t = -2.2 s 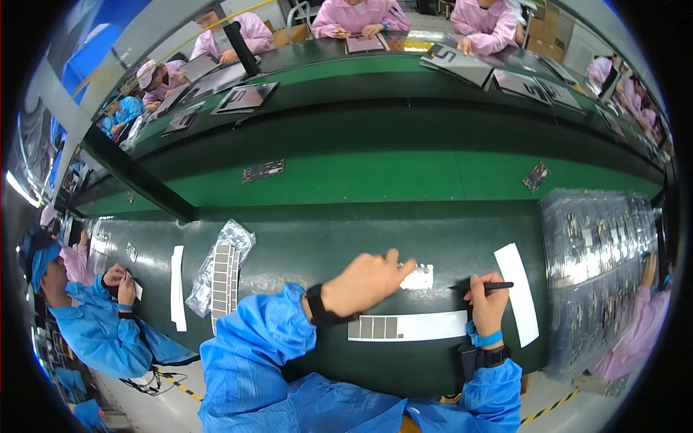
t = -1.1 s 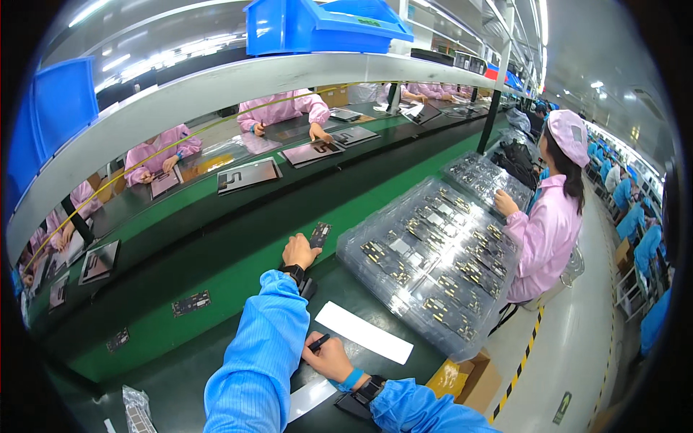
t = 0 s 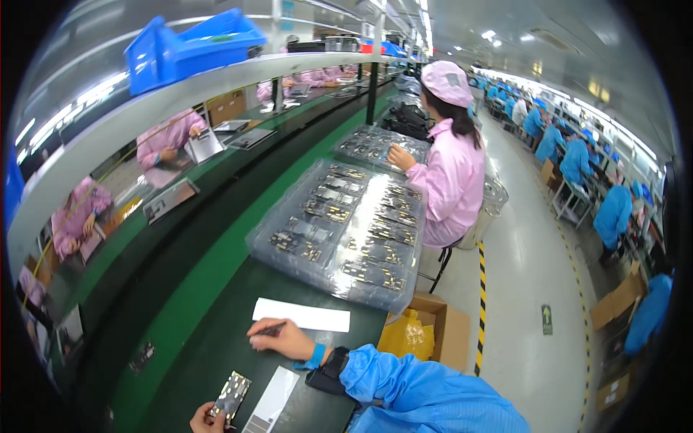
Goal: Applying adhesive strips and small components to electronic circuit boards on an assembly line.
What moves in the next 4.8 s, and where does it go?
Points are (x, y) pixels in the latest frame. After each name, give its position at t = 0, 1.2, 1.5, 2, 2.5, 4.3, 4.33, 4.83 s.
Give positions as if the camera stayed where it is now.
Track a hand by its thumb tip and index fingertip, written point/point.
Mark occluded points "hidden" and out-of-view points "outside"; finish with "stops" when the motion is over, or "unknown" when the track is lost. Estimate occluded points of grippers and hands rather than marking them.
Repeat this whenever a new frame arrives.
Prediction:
black tweezers: (267, 330) (292, 400) (289, 396) (252, 347) (251, 349) (300, 396) (301, 397) (292, 386)
black circuit board: (230, 398) (255, 392) stops
left hand: (219, 412)/(215, 403) outside/(283, 424) outside/(283, 422) (259, 404)/(250, 390) (256, 401)/(249, 387) outside/(285, 424) stops
right hand: (254, 340)/(249, 333) (281, 402)/(280, 398) (278, 398)/(278, 394) (241, 347)/(242, 344) (240, 353)/(241, 349) (292, 407)/(293, 400) (292, 408)/(293, 401) (285, 392)/(288, 384)

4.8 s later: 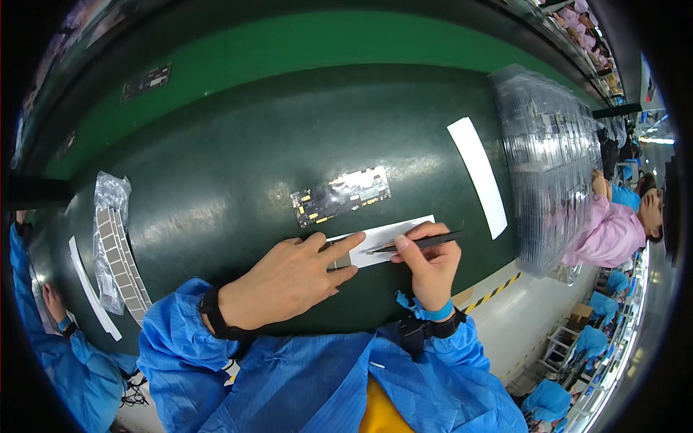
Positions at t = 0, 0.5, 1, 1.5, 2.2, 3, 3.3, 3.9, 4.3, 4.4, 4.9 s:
black tweezers: (415, 242) (424, 165) (421, 168) (436, 159) (438, 156) (543, 200) (532, 216) hidden hidden hidden (361, 170)
black circuit board: (340, 195) (340, 195) (340, 195) (340, 195) (317, 28) outside stops
black circuit board: hidden hidden hidden hidden hidden hidden hidden hidden (561, 201) (567, 199) (356, 159)
left hand: (330, 293)/(347, 271) (348, 216)/(360, 195) (346, 217)/(358, 197) (340, 209)/(370, 187) (283, 71)/(301, 29) (325, 170)/(328, 167) (328, 167)/(332, 163) (324, 160)/(326, 159) (325, 166)/(329, 163) (327, 166)/(330, 163) (311, 134)/(316, 128)
right hand: (399, 240)/(410, 234) (403, 164)/(409, 155) (399, 168)/(405, 159) (411, 157)/(416, 149) (426, 149)/(428, 141) (530, 200)/(536, 195) (526, 220)/(536, 216) (554, 204)/(561, 200) (558, 203)/(564, 197) (566, 204)/(572, 196) (383, 180)/(387, 169)

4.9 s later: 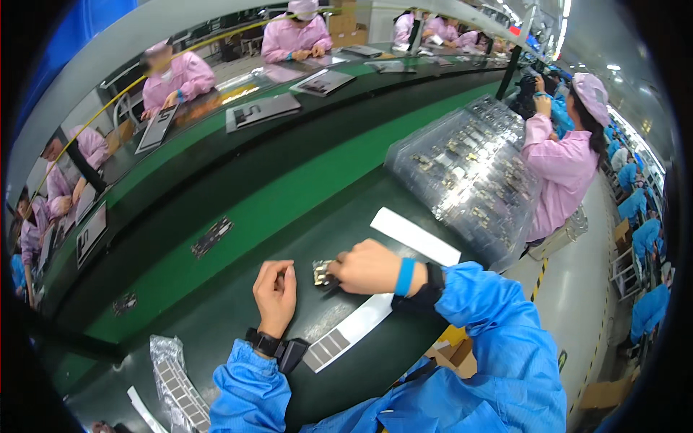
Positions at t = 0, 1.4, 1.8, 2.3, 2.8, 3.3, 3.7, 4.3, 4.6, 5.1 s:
black tweezers: (330, 277) (386, 298) (384, 301) (383, 300) (382, 301) (390, 263) (370, 254) (368, 256) (368, 256) (387, 247)
black circuit board: (326, 273) (327, 293) stops
left hand: (290, 270)/(292, 266) (354, 355)/(353, 324) stops
right hand: (346, 276)/(346, 269) (369, 304)/(373, 302) (368, 308)/(371, 302) (368, 307)/(369, 301) (368, 306)/(368, 300) (373, 266)/(374, 264) (355, 255)/(356, 253) (352, 259)/(355, 257) (352, 260)/(354, 258) (369, 249)/(372, 247)

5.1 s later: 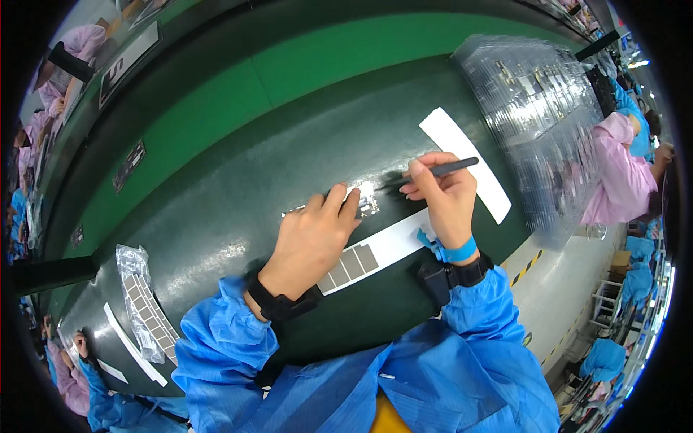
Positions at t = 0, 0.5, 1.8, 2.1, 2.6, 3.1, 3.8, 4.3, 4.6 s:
black tweezers: (435, 171) (414, 232) (410, 186) (407, 186) (427, 175) (415, 174) (416, 164) (542, 82) (513, 93)
black circuit board: (336, 206) (336, 206) (336, 206) (336, 206) (336, 206) (331, 196) (220, 99) stops
left hand: (350, 225)/(353, 194) (355, 286)/(365, 254) (336, 230)/(351, 213) (337, 229)/(350, 212) (335, 230)/(359, 209) (316, 217)/(335, 186) (290, 141)/(299, 96) (346, 263)/(352, 228) (347, 262)/(353, 229)
right hand: (410, 165)/(413, 162) (391, 233)/(394, 227) (385, 185)/(389, 178) (384, 185)/(387, 179) (410, 166)/(414, 158) (398, 166)/(399, 163) (402, 163)/(398, 159) (535, 94)/(544, 92) (528, 86)/(537, 80)

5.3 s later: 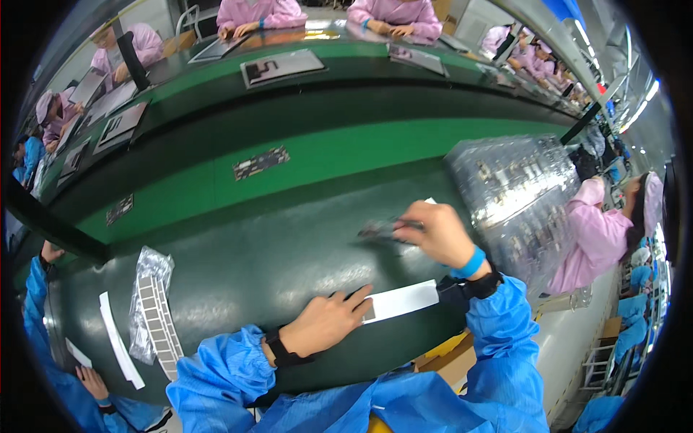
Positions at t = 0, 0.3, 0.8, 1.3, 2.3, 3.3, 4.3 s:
black tweezers: (398, 225) (350, 256) (412, 295) (410, 303) (414, 259) (413, 260) (409, 298)
black circuit board: (388, 233) (345, 277) stops
left hand: (358, 322)/(366, 302) (351, 329)/(367, 313) (359, 335)/(371, 308) (354, 339)/(370, 315) (360, 290)/(369, 278) (359, 291)/(373, 270) (355, 326)/(371, 311)
right hand: (400, 235)/(401, 225) (350, 267)/(350, 257) (423, 276)/(401, 292) (390, 302)/(393, 304) (399, 257)/(397, 258) (395, 259)/(394, 261) (392, 299)/(393, 297)

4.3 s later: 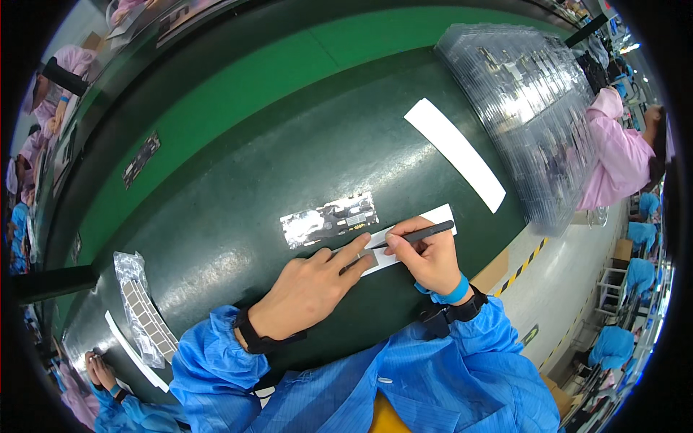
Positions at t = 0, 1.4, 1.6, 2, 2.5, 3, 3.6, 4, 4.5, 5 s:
black tweezers: (413, 236) (411, 193) (412, 193) (425, 186) (405, 184) (512, 177) (535, 69) (537, 67) (538, 63) (540, 59)
black circuit board: (329, 220) (329, 220) (329, 220) (330, 214) (242, 79) (183, 102) stops
left hand: (349, 280)/(365, 259) (336, 240)/(359, 221) (334, 241)/(363, 218) (331, 241)/(363, 209) (225, 113)/(238, 84) (360, 257)/(371, 227) (362, 248)/(365, 219) (363, 248)/(366, 219) (359, 249)/(362, 220) (355, 251)/(359, 219)
right hand: (390, 240)/(391, 236) (389, 199)/(387, 196) (390, 196)/(390, 196) (404, 182)/(403, 185) (391, 181)/(390, 182) (501, 180)/(493, 187) (529, 78)/(537, 81) (523, 69)/(533, 73) (527, 69)/(535, 74) (532, 65)/(541, 67)

